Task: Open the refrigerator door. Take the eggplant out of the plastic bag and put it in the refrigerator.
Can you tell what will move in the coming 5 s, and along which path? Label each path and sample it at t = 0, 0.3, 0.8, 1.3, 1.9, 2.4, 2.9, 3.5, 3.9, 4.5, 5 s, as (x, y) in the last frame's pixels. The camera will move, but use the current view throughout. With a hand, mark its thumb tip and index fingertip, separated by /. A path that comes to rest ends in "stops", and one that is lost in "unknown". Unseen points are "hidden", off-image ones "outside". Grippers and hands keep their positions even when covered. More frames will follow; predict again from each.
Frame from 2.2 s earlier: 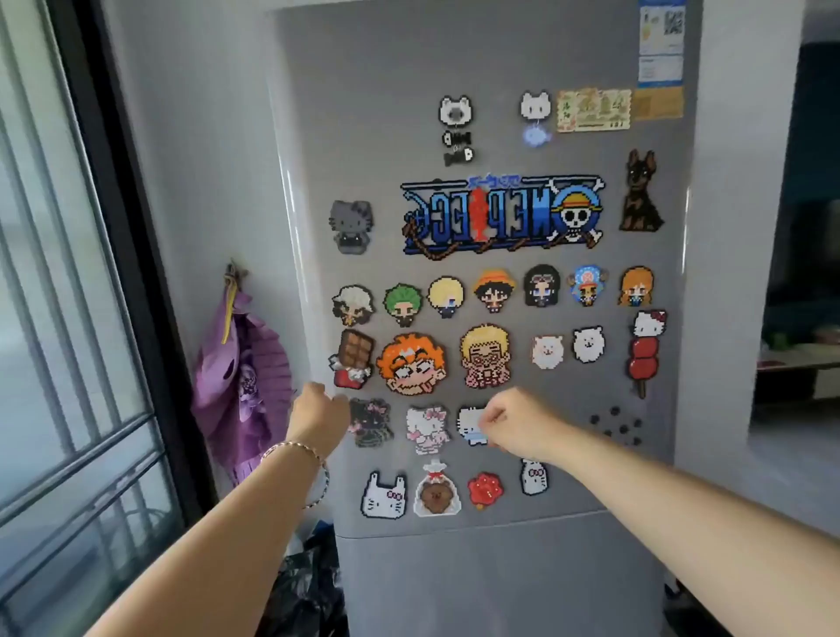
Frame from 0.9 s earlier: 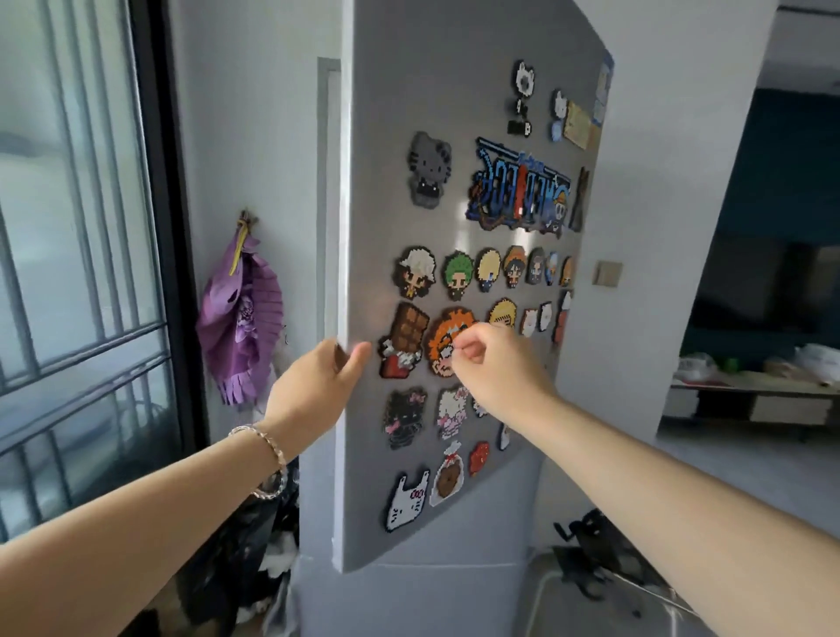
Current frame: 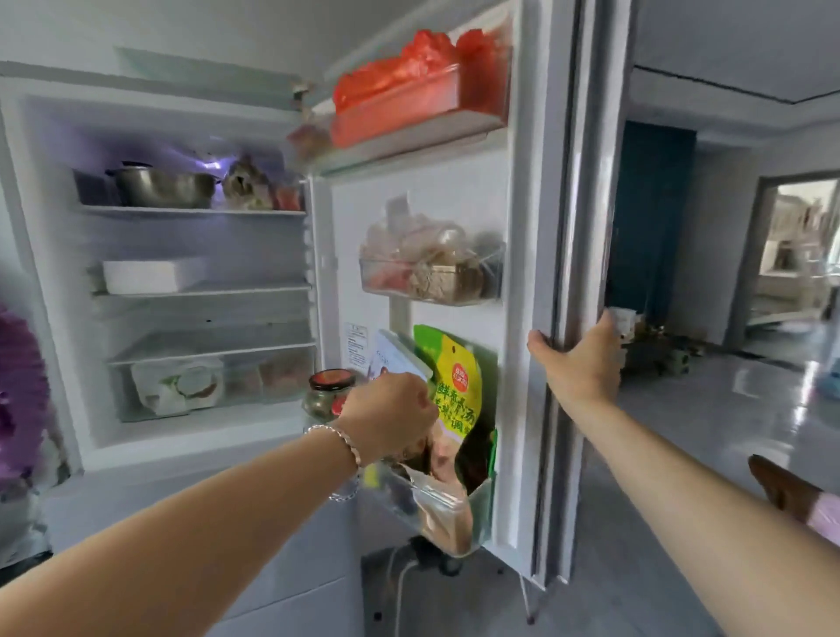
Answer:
upper refrigerator door: (453, 289) (471, 273) (516, 280) (537, 314) hidden hidden hidden hidden hidden hidden hidden
left hand: (428, 396)/(417, 412) (455, 377)/(448, 391) (440, 411)/(446, 426) outside unknown
right hand: (533, 326)/(607, 307) (570, 314)/(624, 294) (578, 308)/(625, 283) outside unknown

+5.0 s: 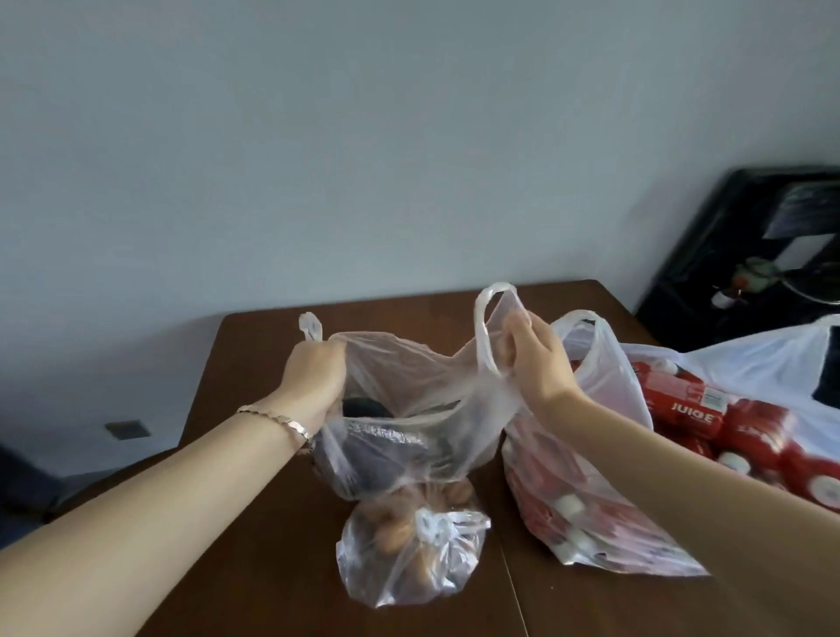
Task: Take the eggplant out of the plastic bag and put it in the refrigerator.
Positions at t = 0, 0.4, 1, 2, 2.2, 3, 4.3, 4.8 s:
translucent plastic eggplant bag: (409, 414) (536, 564) (601, 610) outside outside outside outside (637, 615)
cut half eggplant: (433, 440) (563, 626) outside outside outside outside (560, 557) (506, 482)
whole round dark eggplant: (364, 433) (487, 597) (586, 629) outside outside outside outside (620, 629)
left hand: (338, 339)/(336, 359) (499, 426)/(502, 489) (545, 517)/(555, 548) (584, 541)/(595, 581) (598, 544)/(609, 585) (553, 543)/(560, 552) (587, 551)/(558, 548) (507, 476)/(486, 466)
right hand: (514, 312)/(514, 343) (614, 416)/(637, 469) (729, 520)/(717, 523) outside/(662, 601) outside/(621, 599) outside/(631, 562) (568, 623)/(575, 584) (587, 629)/(573, 578)

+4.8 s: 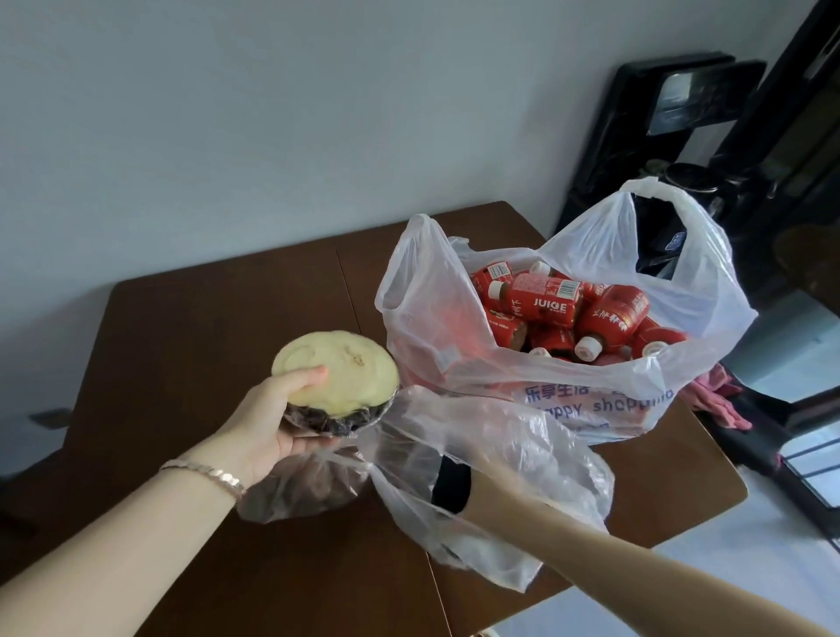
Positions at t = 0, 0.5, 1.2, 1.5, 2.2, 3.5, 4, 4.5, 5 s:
translucent plastic eggplant bag: (492, 479) (505, 455) (476, 430) (453, 446) (343, 382) hidden hidden hidden hidden
cut half eggplant: (336, 381) (323, 379) (288, 390) (288, 389) (179, 321) outside hidden hidden hidden
whole round dark eggplant: (446, 486) (469, 460) (444, 530) (486, 405) (453, 349) outside hidden hidden hidden
left hand: (332, 374)/(327, 372) (315, 364)/(315, 366) (284, 374)/(285, 379) (280, 382)/(286, 378) (175, 312)/(153, 325) outside unknown
right hand: (439, 496)/(436, 460) (457, 522)/(447, 403) (468, 569)/(404, 452) (479, 412)/(510, 316) (501, 331)/(513, 289) outside unknown

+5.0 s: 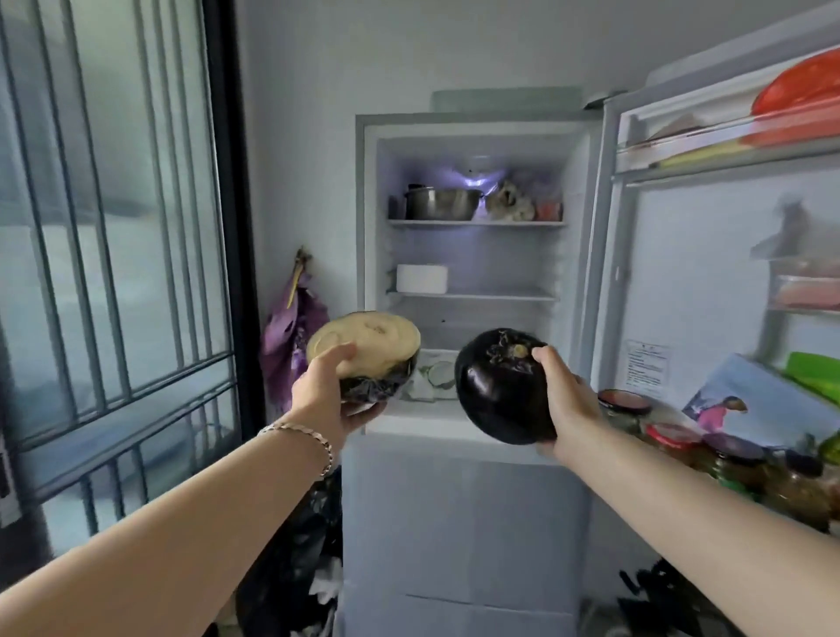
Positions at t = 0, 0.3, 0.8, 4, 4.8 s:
cut half eggplant: (365, 355) (419, 288) (436, 263) (504, 267) (498, 262)
whole round dark eggplant: (508, 386) (507, 309) (507, 272) (473, 267) (475, 269)
left hand: (365, 348)/(356, 356) (416, 284)/(409, 294) (436, 256)/(430, 262) (484, 272)/(475, 253) (439, 322)/(432, 327)
right hand: (528, 350)/(529, 367) (520, 280)/(520, 299) (510, 250)/(519, 266) (508, 265)/(510, 264) (482, 310)/(482, 319)

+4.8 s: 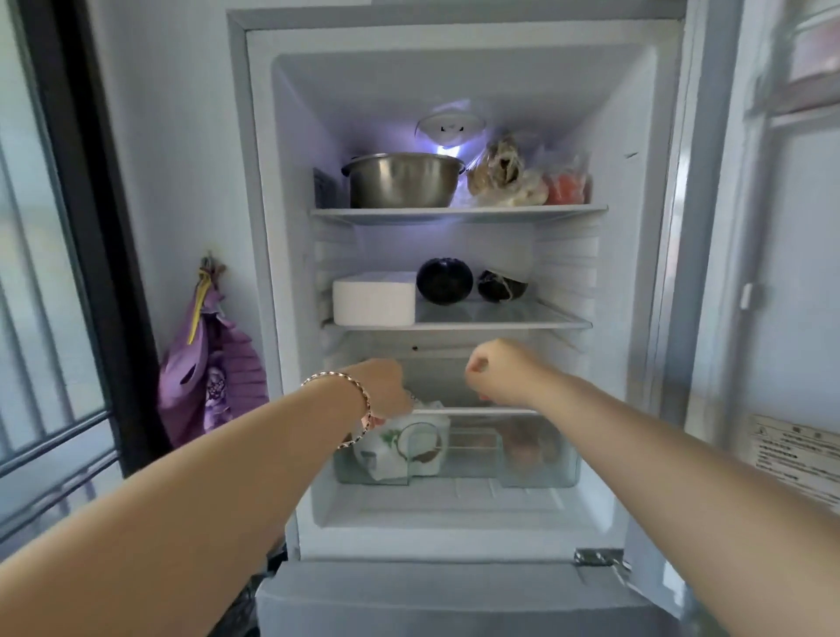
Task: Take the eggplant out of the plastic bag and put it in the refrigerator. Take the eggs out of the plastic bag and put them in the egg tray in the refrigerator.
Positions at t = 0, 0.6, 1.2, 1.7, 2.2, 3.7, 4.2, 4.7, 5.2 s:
left hand: (398, 401)/(386, 418) outside unknown
right hand: (476, 375)/(476, 389) outside unknown

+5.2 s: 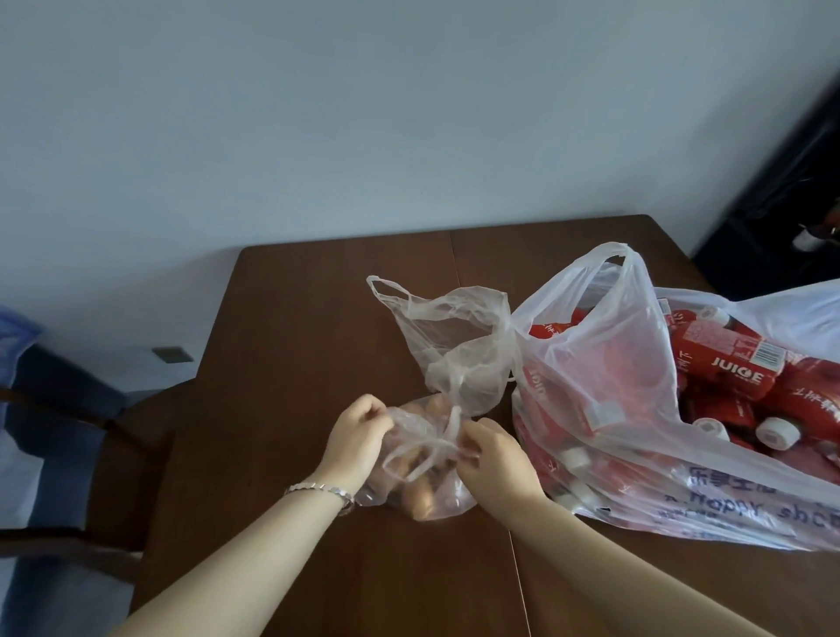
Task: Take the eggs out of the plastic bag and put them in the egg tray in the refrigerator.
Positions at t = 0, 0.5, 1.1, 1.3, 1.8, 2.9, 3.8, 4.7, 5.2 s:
clear plastic bag of eggs: (420, 466) (421, 466) (412, 471) (409, 476) (406, 471) outside hidden hidden hidden
left hand: (385, 421)/(385, 427) (374, 423)/(386, 431) (327, 452)/(334, 430) (314, 471)/(315, 462) (318, 450)/(330, 451) outside unknown
right hand: (454, 449)/(452, 449) (510, 398)/(500, 401) (462, 434)/(458, 412) (478, 443)/(470, 433) (482, 426)/(473, 427) outside unknown

